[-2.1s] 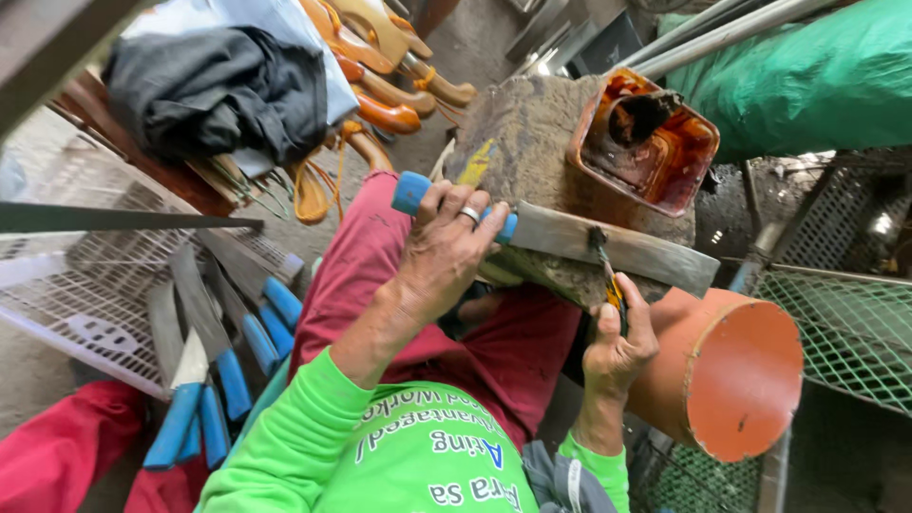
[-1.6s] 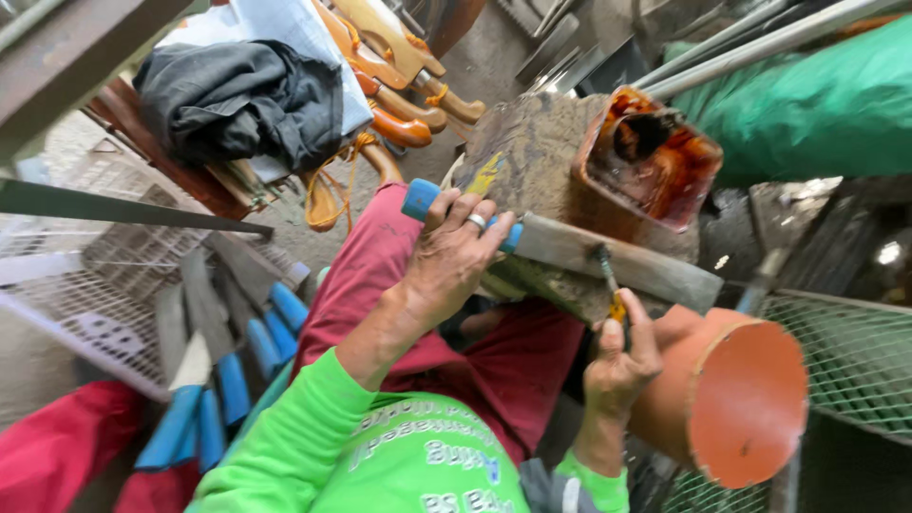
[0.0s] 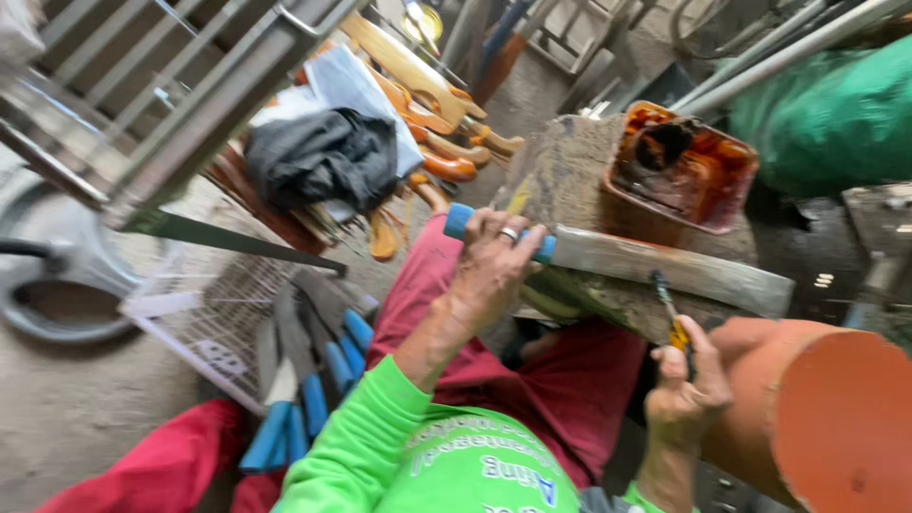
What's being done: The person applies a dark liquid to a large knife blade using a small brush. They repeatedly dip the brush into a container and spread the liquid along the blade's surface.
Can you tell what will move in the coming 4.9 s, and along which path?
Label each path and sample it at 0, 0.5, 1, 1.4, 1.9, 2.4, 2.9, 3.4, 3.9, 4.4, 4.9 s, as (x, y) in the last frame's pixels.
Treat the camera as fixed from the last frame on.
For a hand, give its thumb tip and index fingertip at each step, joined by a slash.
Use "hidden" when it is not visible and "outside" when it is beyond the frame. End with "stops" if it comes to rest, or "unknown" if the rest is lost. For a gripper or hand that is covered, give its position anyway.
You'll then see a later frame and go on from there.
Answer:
large knife with blue handle: (617, 258) (613, 259) (622, 266) (622, 267) (609, 252) (596, 252) (609, 260) (603, 259) (599, 257) (601, 257) (594, 254)
small yellow-handled brush: (674, 323) (670, 326) (674, 337) (674, 337) (669, 316) (668, 316) (668, 327) (662, 333) (569, 305) (568, 288) (681, 294)
right hand: (681, 343)/(689, 317) (673, 347)/(680, 320) (684, 344)/(690, 319) (680, 329)/(683, 303) (680, 339)/(685, 313) (667, 338)/(672, 312) (671, 346)/(677, 323) (666, 354)/(671, 327) (580, 325)/(582, 295) (576, 307)/(578, 278) (678, 302)/(681, 276)

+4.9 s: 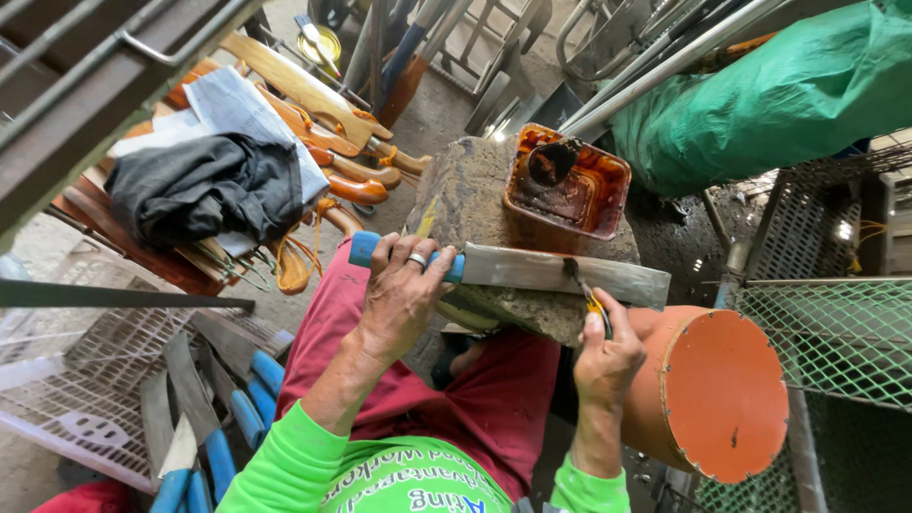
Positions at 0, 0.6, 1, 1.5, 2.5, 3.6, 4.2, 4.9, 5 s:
large knife with blue handle: (509, 268) (511, 267) (504, 269) (500, 272) (491, 268) (518, 283) (514, 286) (509, 283) (505, 289)
small yellow-handled brush: (590, 299) (484, 287) (648, 316) (596, 332) (630, 327) (563, 335) (519, 348) (630, 319) (637, 324)
left hand: (446, 282)/(450, 247) (445, 282)/(452, 247) (447, 286)/(454, 250) (436, 286)/(448, 251) (441, 288)/(450, 252) (436, 309)/(447, 270) (436, 317)/(443, 277) stops
right hand: (588, 308)/(588, 283) (502, 305)/(499, 276) (644, 327)/(647, 302) (598, 341)/(602, 311) (640, 345)/(645, 320) (570, 348)/(572, 319) (529, 360)/(526, 330) (636, 335)/(636, 309) (639, 335)/(642, 306)

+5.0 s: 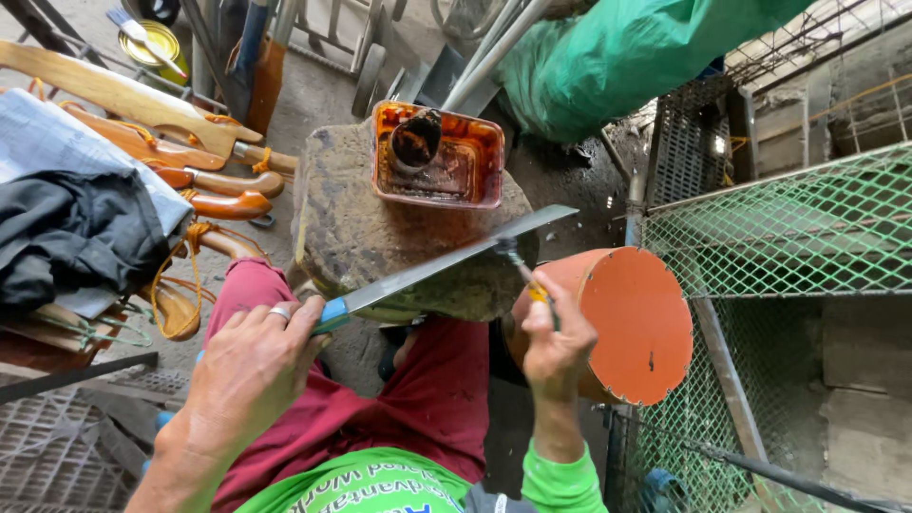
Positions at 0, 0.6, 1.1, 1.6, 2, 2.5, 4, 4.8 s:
small yellow-handled brush: (532, 284) (471, 296) (565, 254) (562, 259) (578, 242) (514, 271) (399, 343) (543, 270)
left hand: (319, 341)/(315, 292) (313, 345)/(312, 300) (309, 351)/(302, 303) stops
right hand: (535, 294)/(533, 264) (496, 317)/(489, 285) (560, 274)/(564, 241) (557, 285)/(555, 253) (572, 278)/(569, 246) (520, 305)/(510, 272) (418, 373)/(401, 343) (546, 290)/(545, 259)

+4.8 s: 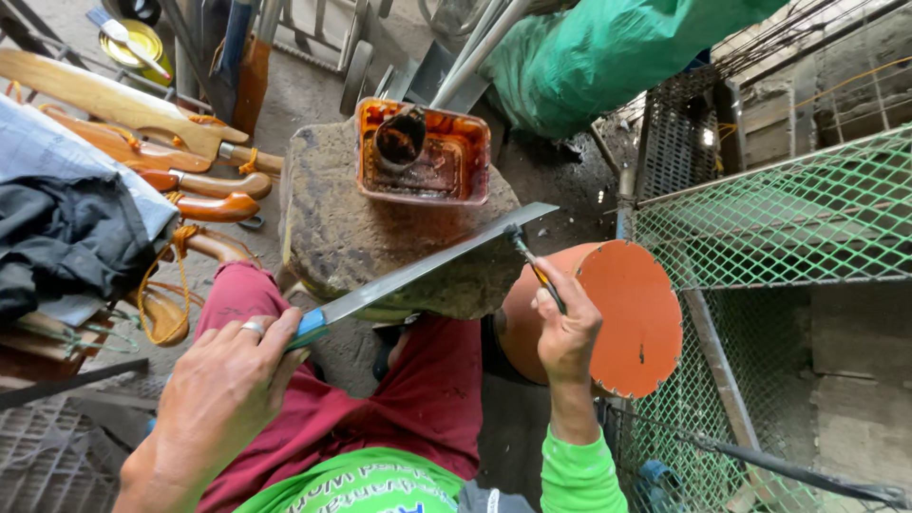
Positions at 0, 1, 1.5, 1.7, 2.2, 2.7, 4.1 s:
large knife with blue handle: (376, 291) (377, 292) (375, 292) (381, 294) (387, 296) (381, 300) outside
small yellow-handled brush: (537, 269) (568, 249) (473, 295) (488, 285) (474, 199) (464, 180) (273, 427)
left hand: (298, 354)/(294, 309) (303, 357)/(296, 311) (304, 360)/(299, 311) (305, 360)/(300, 311) (313, 365)/(306, 318) (323, 374)/(305, 345) outside
right hand: (540, 289)/(539, 259) (563, 273)/(564, 242) (492, 316)/(488, 288) (497, 315)/(490, 282) (475, 228)/(477, 185) (475, 204)/(472, 170) (310, 428)/(269, 414)

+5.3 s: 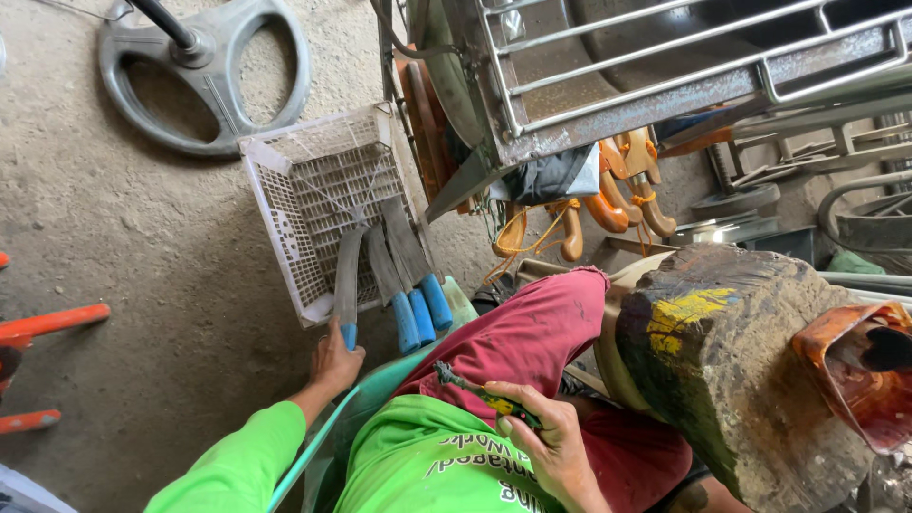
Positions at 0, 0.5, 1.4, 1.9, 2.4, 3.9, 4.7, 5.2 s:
large knife with blue handle: (346, 292) (343, 276) (370, 254) stops
small yellow-handled brush: (489, 398) (495, 396) (606, 486) outside outside outside (867, 423) (871, 428)
large knife with blue handle: hidden hidden outside outside outside (751, 488) (763, 436) (749, 432)
left hand: (358, 350)/(334, 316) (361, 337)/(335, 309) (656, 336)/(668, 311) outside outside (614, 426)/(595, 410) (668, 327)/(646, 318) (642, 330)/(634, 339)
right hand: (501, 421)/(492, 391) (508, 422)/(497, 391) outside/(620, 482) outside outside outside (860, 424)/(878, 413) (864, 428)/(880, 416)

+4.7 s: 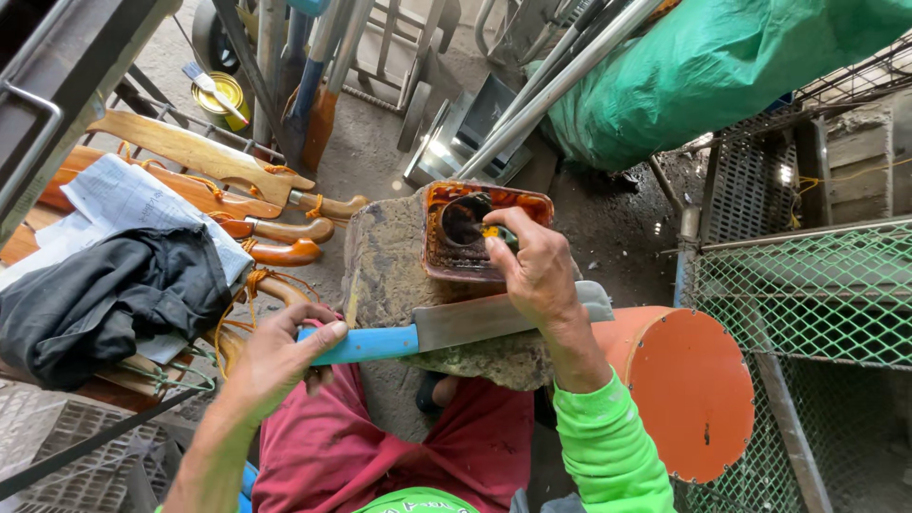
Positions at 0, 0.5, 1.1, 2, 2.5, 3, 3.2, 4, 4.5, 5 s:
small yellow-handled brush: (490, 231) (493, 235) (523, 270) (443, 364) (461, 351) (432, 354) (529, 336) (505, 368) (444, 390) (591, 351)
left hand: (337, 329)/(337, 327) (339, 344)/(354, 345) (334, 336)/(337, 338) (335, 335)/(338, 329) (336, 336)/(341, 329) (338, 339)/(341, 331) (340, 336)/(345, 329) (337, 337)/(334, 327) (335, 334)/(335, 327) (332, 334)/(327, 325)
right hand: (489, 238)/(488, 217) (489, 241)/(488, 220) (533, 291)/(529, 265) (460, 383)/(455, 357) (462, 368)/(459, 341) (441, 372)/(440, 346) (536, 349)/(534, 325) (509, 384)/(508, 357) (455, 402)/(454, 376) (590, 361)/(590, 339)

